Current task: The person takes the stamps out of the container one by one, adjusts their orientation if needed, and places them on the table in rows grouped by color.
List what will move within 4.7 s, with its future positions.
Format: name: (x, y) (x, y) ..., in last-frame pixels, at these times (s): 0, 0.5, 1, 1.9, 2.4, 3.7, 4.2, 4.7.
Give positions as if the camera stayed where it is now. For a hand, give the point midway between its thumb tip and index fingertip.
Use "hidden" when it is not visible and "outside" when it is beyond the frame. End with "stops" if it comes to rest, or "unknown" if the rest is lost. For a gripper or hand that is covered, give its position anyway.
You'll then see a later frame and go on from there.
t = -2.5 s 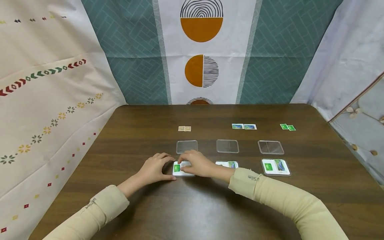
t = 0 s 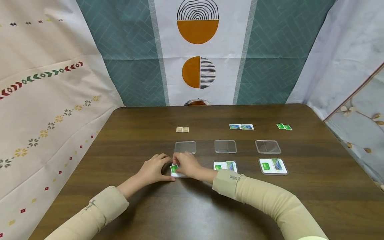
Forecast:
green postage stamp: (174, 169) (174, 169) (182, 163) (203, 160) (218, 155) (255, 136) (259, 129) (264, 120)
right hand: (175, 169) (174, 168) (181, 162) (202, 159) (218, 153) (255, 135) (261, 127) (264, 118)

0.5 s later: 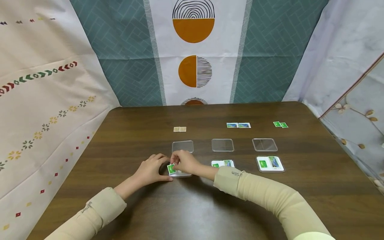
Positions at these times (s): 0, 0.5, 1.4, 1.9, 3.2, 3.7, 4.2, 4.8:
green postage stamp: (172, 169) (180, 163) (200, 160) (216, 154) (252, 135) (256, 128) (261, 118) (270, 122)
right hand: (171, 167) (179, 161) (200, 158) (216, 152) (252, 133) (257, 125) (261, 116) (269, 119)

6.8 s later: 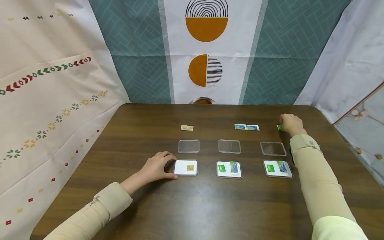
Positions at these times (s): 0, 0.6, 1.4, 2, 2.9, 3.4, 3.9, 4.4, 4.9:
right hand: (282, 124) (283, 123) (285, 122) (280, 125) (262, 130) (241, 141) (223, 149) (203, 161) (197, 169)

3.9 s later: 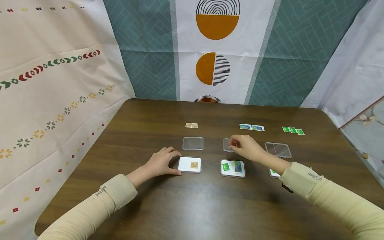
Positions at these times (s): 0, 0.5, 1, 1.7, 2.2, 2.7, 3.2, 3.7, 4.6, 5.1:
tan postage stamp: (194, 165) (194, 165) (194, 165) (194, 165) (195, 165) (194, 164) (194, 165) (195, 164) (200, 152) (203, 144)
right hand: (228, 148) (208, 159) (202, 167) (195, 164) (193, 166) (193, 165) (192, 163) (193, 162) (199, 151) (201, 143)

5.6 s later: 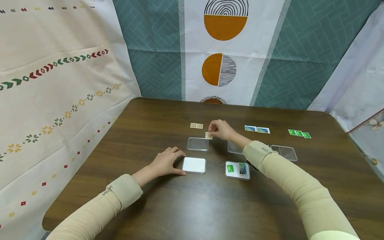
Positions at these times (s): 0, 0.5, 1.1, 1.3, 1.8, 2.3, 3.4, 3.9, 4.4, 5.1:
tan postage stamp: (209, 135) (207, 129) stops
left hand: (184, 166) (184, 166) (184, 165) (184, 166) (184, 166) (184, 165) (184, 165) (186, 165) (195, 166) (217, 166)
right hand: (208, 134) (207, 128) (206, 123) (206, 123) (207, 125) (206, 125) (209, 124) (215, 127) (218, 130) (225, 137)

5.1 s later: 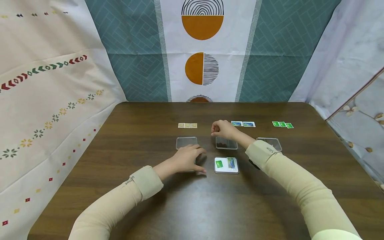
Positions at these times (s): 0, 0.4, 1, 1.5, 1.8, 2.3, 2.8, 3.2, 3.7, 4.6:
left hand: (204, 163) (212, 164) (215, 165) stops
right hand: (211, 135) (214, 139) (221, 150) (223, 156) (222, 160) (221, 162) (220, 164) stops

